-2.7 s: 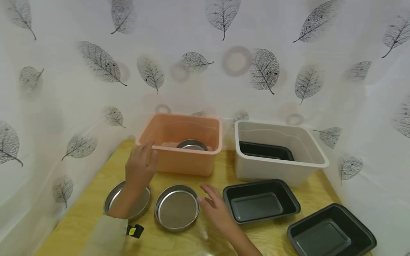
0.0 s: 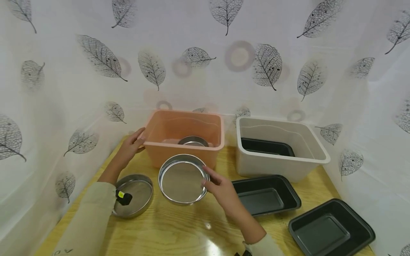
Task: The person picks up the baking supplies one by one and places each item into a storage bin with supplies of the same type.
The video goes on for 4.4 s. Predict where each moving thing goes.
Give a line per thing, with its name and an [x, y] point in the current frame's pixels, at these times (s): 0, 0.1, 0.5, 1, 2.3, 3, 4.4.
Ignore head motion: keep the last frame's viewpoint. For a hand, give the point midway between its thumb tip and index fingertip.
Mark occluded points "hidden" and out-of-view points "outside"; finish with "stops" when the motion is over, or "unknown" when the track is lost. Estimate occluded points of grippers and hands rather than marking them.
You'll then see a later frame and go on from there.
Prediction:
round steel pan: [183, 179] [185, 174] [190, 154] [193, 134] [188, 126] [192, 135] [194, 140]
right hand: [201, 174] [203, 169] [209, 150] [210, 130] [198, 117] [197, 125] [194, 123]

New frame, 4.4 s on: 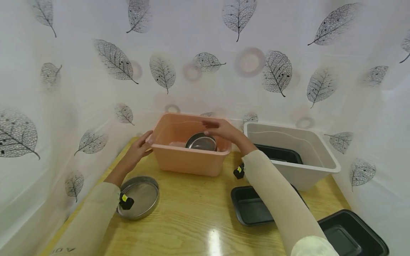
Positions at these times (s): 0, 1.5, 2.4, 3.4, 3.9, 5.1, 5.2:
round steel pan: [138, 197] [138, 197] [138, 198] [143, 204] [151, 205] [178, 175] [179, 172]
right hand: [202, 126] [176, 180] [153, 192] [156, 193] [165, 193] [194, 167] [195, 164]

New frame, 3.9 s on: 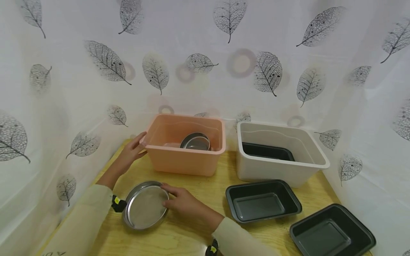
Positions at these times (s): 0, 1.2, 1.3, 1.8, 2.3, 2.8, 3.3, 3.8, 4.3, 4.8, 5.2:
round steel pan: [146, 206] [173, 175] [174, 172] [181, 156] [188, 136] [190, 129] [192, 135] [195, 139] stops
right hand: [160, 194] [189, 166] [190, 164] [198, 148] [203, 131] [204, 124] [201, 127] [200, 130] [200, 133] [200, 127] [200, 126]

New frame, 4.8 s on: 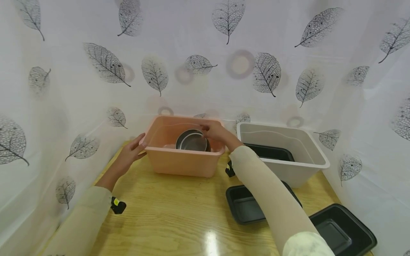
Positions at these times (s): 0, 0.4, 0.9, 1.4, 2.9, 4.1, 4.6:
black loaf pan: [254, 203] [254, 203] [254, 203] [254, 203] [254, 203] [270, 205] [270, 205]
left hand: [144, 138] [144, 138] [144, 138] [143, 140] [197, 183] [232, 193] [234, 194]
right hand: [199, 129] [200, 127] [209, 127] [232, 129] [325, 154] [324, 158] [323, 158]

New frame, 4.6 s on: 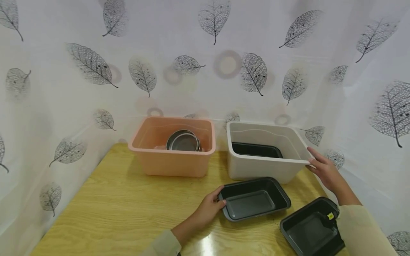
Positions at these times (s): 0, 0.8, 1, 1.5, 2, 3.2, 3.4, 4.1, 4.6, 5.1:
black loaf pan: [254, 199] [253, 196] [254, 192] [257, 178] [253, 157] [261, 135] [263, 137] [262, 143] [261, 144] [258, 147]
left hand: [224, 193] [221, 187] [221, 183] [221, 168] [217, 148] [236, 122] [240, 125] [247, 130] stops

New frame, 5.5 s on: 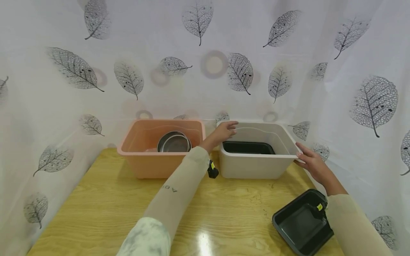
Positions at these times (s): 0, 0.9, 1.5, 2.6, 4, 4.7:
black loaf pan: [304, 223] [304, 223] [304, 223] [305, 222] [296, 217] [285, 212]
left hand: [238, 127] [242, 141] [243, 163] [283, 222] [267, 208] [254, 201]

